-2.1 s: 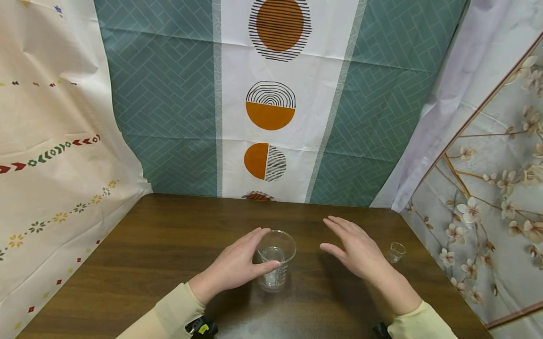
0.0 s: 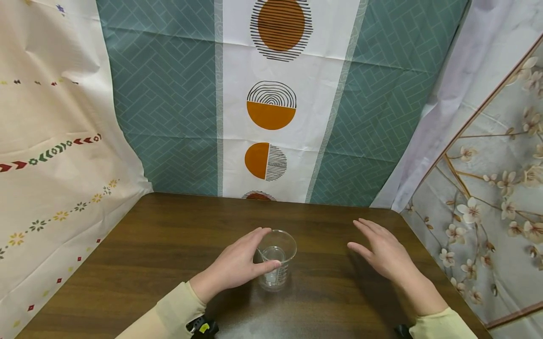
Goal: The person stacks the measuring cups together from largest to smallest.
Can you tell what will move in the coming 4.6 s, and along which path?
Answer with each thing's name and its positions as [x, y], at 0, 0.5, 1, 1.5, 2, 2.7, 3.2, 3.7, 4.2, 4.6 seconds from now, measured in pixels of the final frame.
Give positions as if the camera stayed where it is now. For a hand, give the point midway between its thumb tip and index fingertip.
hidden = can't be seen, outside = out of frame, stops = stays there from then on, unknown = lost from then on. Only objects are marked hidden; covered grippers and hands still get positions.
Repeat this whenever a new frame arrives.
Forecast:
right hand: [349, 233] [357, 234] [364, 235] unknown

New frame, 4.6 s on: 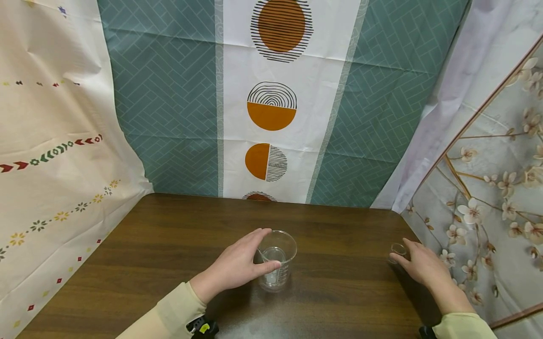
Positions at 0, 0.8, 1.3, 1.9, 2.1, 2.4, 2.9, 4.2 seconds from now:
small clear measuring cup: [396, 253] [396, 253] [396, 253] [395, 253] [394, 254] [392, 253] [386, 252] [369, 246]
right hand: [397, 247] [395, 250] [396, 250] [395, 249] [394, 250] [391, 249] [385, 247] [366, 241]

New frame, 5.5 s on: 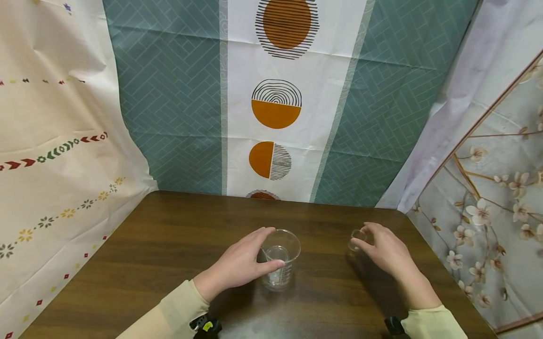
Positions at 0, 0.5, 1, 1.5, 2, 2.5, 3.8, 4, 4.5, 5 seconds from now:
small clear measuring cup: [357, 241] [352, 240] [349, 239] [345, 240] [337, 237] [330, 233] [313, 225] [311, 225] [310, 224] [304, 223]
right hand: [354, 238] [348, 237] [344, 237] [340, 238] [334, 236] [326, 231] [311, 224] [308, 223] [307, 222] [301, 223]

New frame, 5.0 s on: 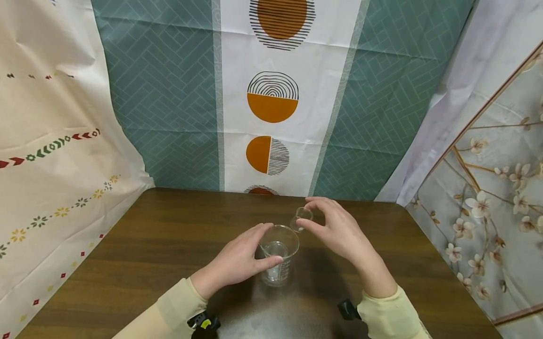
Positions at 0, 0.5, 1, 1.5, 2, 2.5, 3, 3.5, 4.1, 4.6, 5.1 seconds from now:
small clear measuring cup: [302, 219] [297, 221] [294, 225] [289, 228] [285, 233] [284, 235] [283, 237] [282, 238] [281, 241] stops
right hand: [299, 219] [293, 221] [289, 224] [285, 228] [282, 232] [280, 235] [278, 237] unknown

